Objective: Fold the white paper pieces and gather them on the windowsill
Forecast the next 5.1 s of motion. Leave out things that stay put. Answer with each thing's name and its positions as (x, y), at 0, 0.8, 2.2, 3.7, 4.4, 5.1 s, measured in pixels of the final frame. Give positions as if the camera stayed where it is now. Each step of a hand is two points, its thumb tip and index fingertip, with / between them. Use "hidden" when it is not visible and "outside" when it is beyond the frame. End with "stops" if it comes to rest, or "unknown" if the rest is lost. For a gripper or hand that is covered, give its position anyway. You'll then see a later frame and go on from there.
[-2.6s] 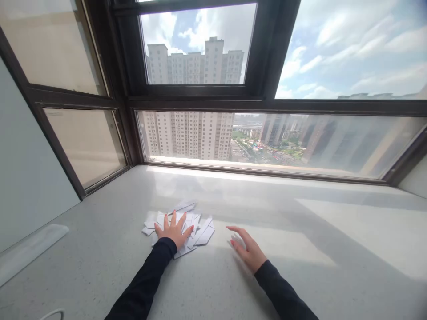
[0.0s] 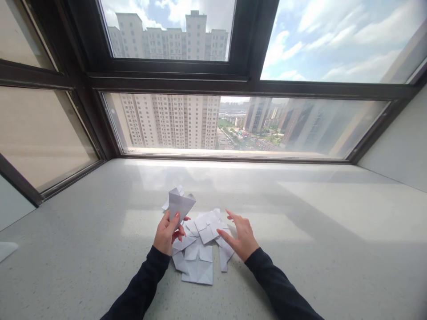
white folded paper triangle: (179, 205) (170, 201) (189, 211) (208, 224) (206, 230) (165, 210)
white folded paper triangle: hidden (232, 208) (212, 223) hidden hidden hidden
left hand: (181, 214)/(182, 215) (179, 218)/(182, 209) (193, 224)/(184, 204) (207, 235)/(211, 226) (210, 238)/(216, 255) (177, 212)/(183, 216)
right hand: (221, 230)/(226, 212) (238, 218)/(232, 207) (229, 224)/(223, 221) (220, 227)/(228, 210) (217, 234)/(213, 229) (225, 227)/(220, 225)

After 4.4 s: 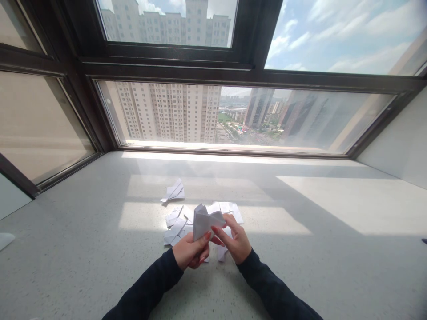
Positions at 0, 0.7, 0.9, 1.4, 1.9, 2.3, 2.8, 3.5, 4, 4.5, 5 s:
white folded paper triangle: (206, 221) (164, 202) (165, 203) (188, 214) (190, 212) (195, 215) (207, 221) (208, 221) (206, 219) (205, 223) (205, 224)
white folded paper triangle: hidden (212, 212) (218, 200) (205, 207) (204, 212) (215, 215) hidden hidden hidden hidden hidden
left hand: (209, 230)/(215, 246) (176, 204)/(182, 208) (178, 204)/(184, 209) (198, 217)/(208, 221) (198, 217)/(202, 239) (193, 215)/(202, 244) (201, 225)/(212, 238) (202, 224)/(211, 250) (201, 222)/(205, 251) (210, 233)/(209, 259) (213, 237)/(216, 252)
right hand: (216, 226)/(212, 221) (223, 219)/(219, 217) (230, 213)/(228, 211) (220, 228)/(211, 221) (212, 230)/(214, 210) (217, 221)/(218, 219) (211, 228)/(213, 224) (208, 231)/(211, 229) (208, 232)/(216, 219) (213, 227)/(219, 232) (213, 227)/(212, 234)

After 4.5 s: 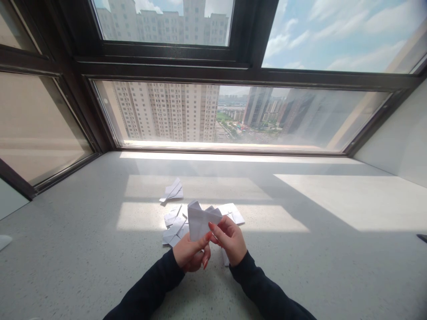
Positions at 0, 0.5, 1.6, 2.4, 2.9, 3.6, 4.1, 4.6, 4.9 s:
white folded paper triangle: (202, 221) (202, 222) (255, 188) stops
white folded paper square: (232, 213) (232, 213) (232, 213) (232, 213) (232, 213) (231, 208) (214, 229) (204, 226) (212, 212)
left hand: (209, 232)/(208, 258) (212, 236)/(215, 251) (206, 225)/(221, 257) (195, 215)/(209, 246) (191, 213)/(205, 240) (159, 204)/(165, 202) (209, 229)/(205, 217) (201, 231)/(204, 231) (185, 214)/(189, 206)
right hand: (211, 226)/(217, 231) (211, 226)/(211, 232) (257, 185)/(258, 186) (259, 187)/(261, 185) (245, 196)/(248, 190) (241, 210)/(234, 208) (229, 218)/(220, 217) (223, 224)/(211, 222) (223, 220)/(220, 215)

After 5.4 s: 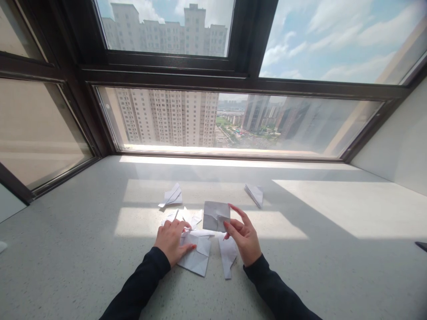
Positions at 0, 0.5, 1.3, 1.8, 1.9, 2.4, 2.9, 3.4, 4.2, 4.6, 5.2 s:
white folded paper square: (216, 217) (214, 223) (206, 232) (205, 234) (205, 234) (205, 235) (204, 234) (207, 233) (223, 225) stops
white folded paper square: (196, 255) (192, 236) hidden hidden hidden hidden hidden hidden hidden hidden hidden
left hand: (195, 245)/(192, 233) (193, 228)/(188, 229) (194, 222)/(200, 216) (192, 220)/(199, 217) (194, 221)/(200, 216) (198, 225)/(201, 217) (204, 233)/(202, 218) (207, 239)/(209, 229) (189, 236)/(186, 224) (176, 227)/(179, 221) (168, 208)/(175, 195)
right hand: (227, 224)/(230, 208) (226, 225)/(224, 224) (215, 234)/(216, 233) (215, 234)/(216, 233) (215, 235)/(215, 234) (215, 236)/(214, 235) (214, 236)/(214, 234) (214, 236)/(213, 225) (228, 222)/(224, 218) stops

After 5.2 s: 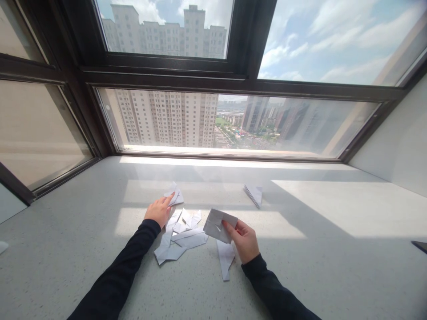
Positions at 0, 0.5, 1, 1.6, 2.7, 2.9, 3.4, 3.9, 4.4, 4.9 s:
white folded paper square: (220, 226) (219, 227) (217, 228) (219, 225) (210, 234) (212, 235) (215, 233) (214, 236) (209, 243) (209, 243)
white folded paper square: (175, 197) (176, 195) (181, 191) (203, 216) hidden hidden hidden hidden hidden hidden
left hand: (168, 209)/(174, 195) (175, 206)/(180, 195) (183, 201)/(188, 190) (195, 235)/(207, 222) (199, 223)/(207, 222) (204, 227)/(208, 218) (205, 230)/(209, 217) (208, 236)/(208, 217) (214, 245)/(218, 235) (216, 257)/(226, 257)
right hand: (225, 224)/(222, 220) (224, 225)/(221, 220) (222, 227)/(218, 222) (226, 224)/(222, 218) (216, 232)/(213, 232) (217, 231)/(214, 231) (219, 229)/(219, 222) (218, 232)/(216, 232) (215, 239)/(215, 241) (214, 241)/(217, 244)

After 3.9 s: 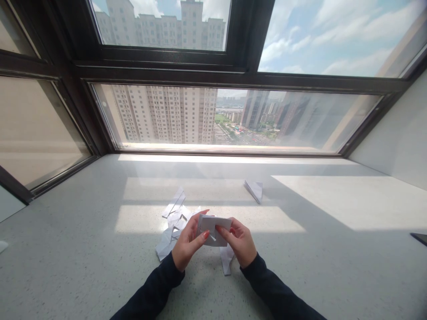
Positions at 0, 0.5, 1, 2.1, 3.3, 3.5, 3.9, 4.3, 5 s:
white folded paper square: (215, 231) (211, 238) (210, 239) (206, 232) (233, 216) (261, 209) (267, 213) stops
left hand: (208, 232)/(208, 213) (214, 240)/(219, 230) (217, 252)/(227, 251) (219, 245)/(208, 268) (213, 232)/(222, 245) (211, 229)/(224, 243) (199, 219)/(225, 244) (196, 218)/(222, 240) (198, 218)/(219, 238)
right hand: (218, 228)/(217, 228) (215, 234)/(216, 236) (215, 236)/(218, 239) (217, 234)/(208, 220) (240, 212)/(238, 215) (266, 206)/(267, 210) (271, 210)/(273, 214) (271, 211)/(273, 211) (273, 205)/(275, 205)

